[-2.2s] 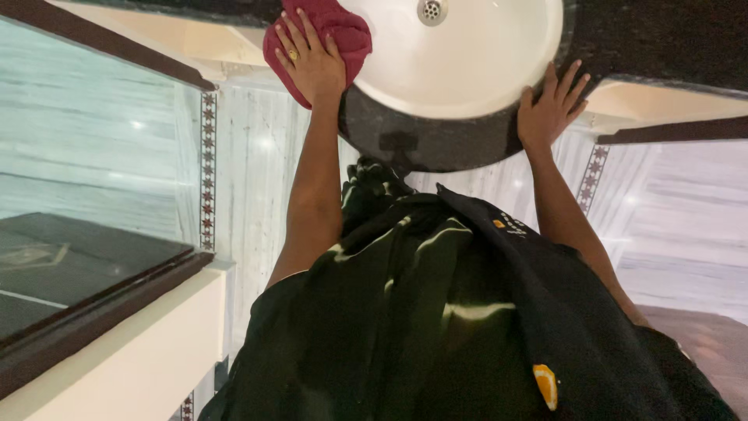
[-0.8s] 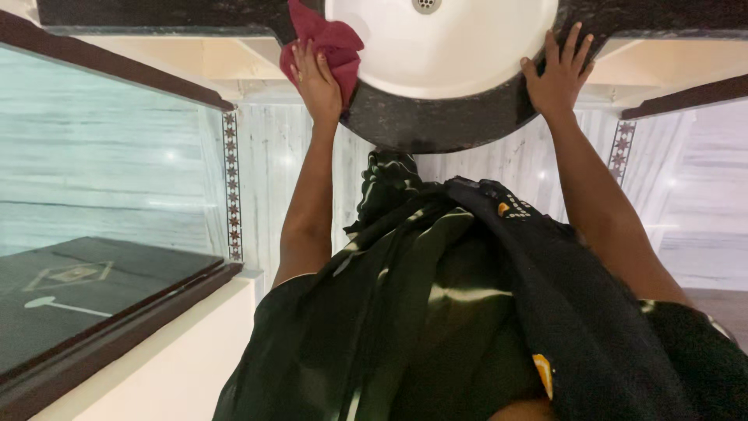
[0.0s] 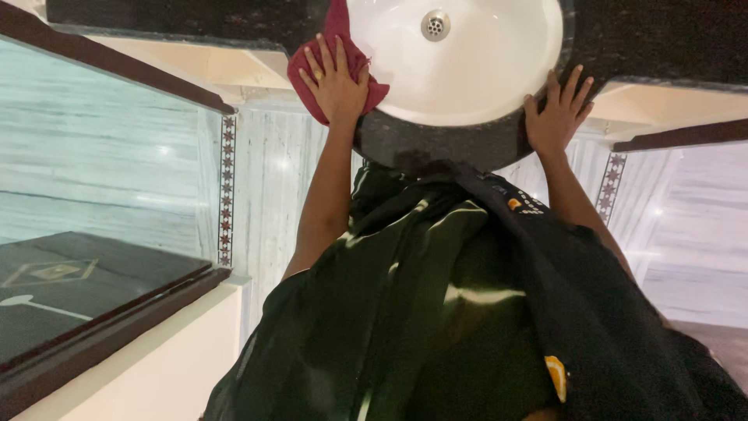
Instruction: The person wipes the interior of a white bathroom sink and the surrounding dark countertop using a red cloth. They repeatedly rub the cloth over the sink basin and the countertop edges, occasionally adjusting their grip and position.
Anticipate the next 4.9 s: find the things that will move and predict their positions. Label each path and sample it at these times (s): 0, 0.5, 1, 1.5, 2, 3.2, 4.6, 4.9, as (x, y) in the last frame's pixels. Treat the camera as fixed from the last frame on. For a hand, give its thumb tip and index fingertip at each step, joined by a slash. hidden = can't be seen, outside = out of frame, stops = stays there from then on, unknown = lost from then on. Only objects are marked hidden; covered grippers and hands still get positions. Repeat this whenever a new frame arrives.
red cloth: (335, 68) outside outside (357, 116) (336, 33) (568, 4) (504, 122) (488, 130)
left hand: (366, 69)/(337, 39) outside outside (374, 116)/(361, 88) (356, 40)/(340, 5) (586, 33)/outside (366, 46)/(350, 20) (325, 10)/outside
right hand: (525, 100)/(551, 73) (535, 120)/(555, 95) (539, 113)/(560, 88) (533, 96)/(554, 70) (542, 100)/(564, 74) (530, 112)/(566, 96) (486, 118)/(509, 103) (465, 121)/(498, 109)

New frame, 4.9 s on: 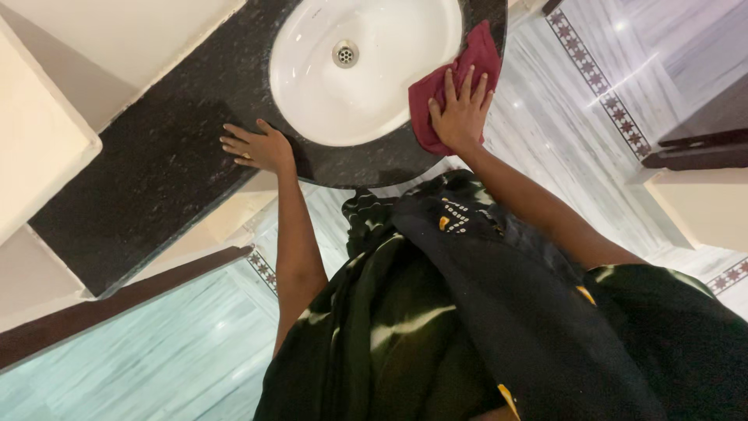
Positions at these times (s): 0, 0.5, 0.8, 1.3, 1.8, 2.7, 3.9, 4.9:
red cloth: (456, 94) (494, 20) outside (332, 54) (387, 26) (523, 43) (505, 7) (305, 91)
left hand: (258, 122)/(224, 128) (269, 111)/(237, 117) (272, 101)/(240, 106) (274, 104)/(246, 110) (277, 102)/(248, 107) (283, 118)/(276, 114) (360, 130)/(345, 124) (328, 90)/(305, 75)
right hand: (431, 103)/(450, 71) (472, 34)/outside outside (356, 62)/(330, 67) (392, 38)/(389, 17) (519, 10)/(522, 7) (473, 27)/outside (499, 36)/(501, 17)

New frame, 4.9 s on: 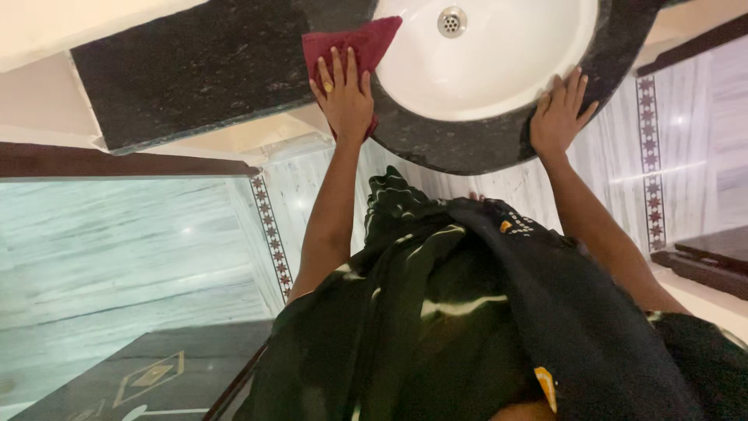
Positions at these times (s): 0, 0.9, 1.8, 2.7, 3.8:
red cloth: (345, 64) (264, 5) (322, 158) (159, 23) outside
left hand: (366, 74)/(351, 49) (285, 4)/outside (353, 154)/(321, 139) (157, 22)/(131, 19) outside
right hand: (546, 95)/(555, 79) (513, 100)/(522, 84) (478, 102)/(491, 78) (496, 96)/(511, 70) (506, 67)/(514, 48)

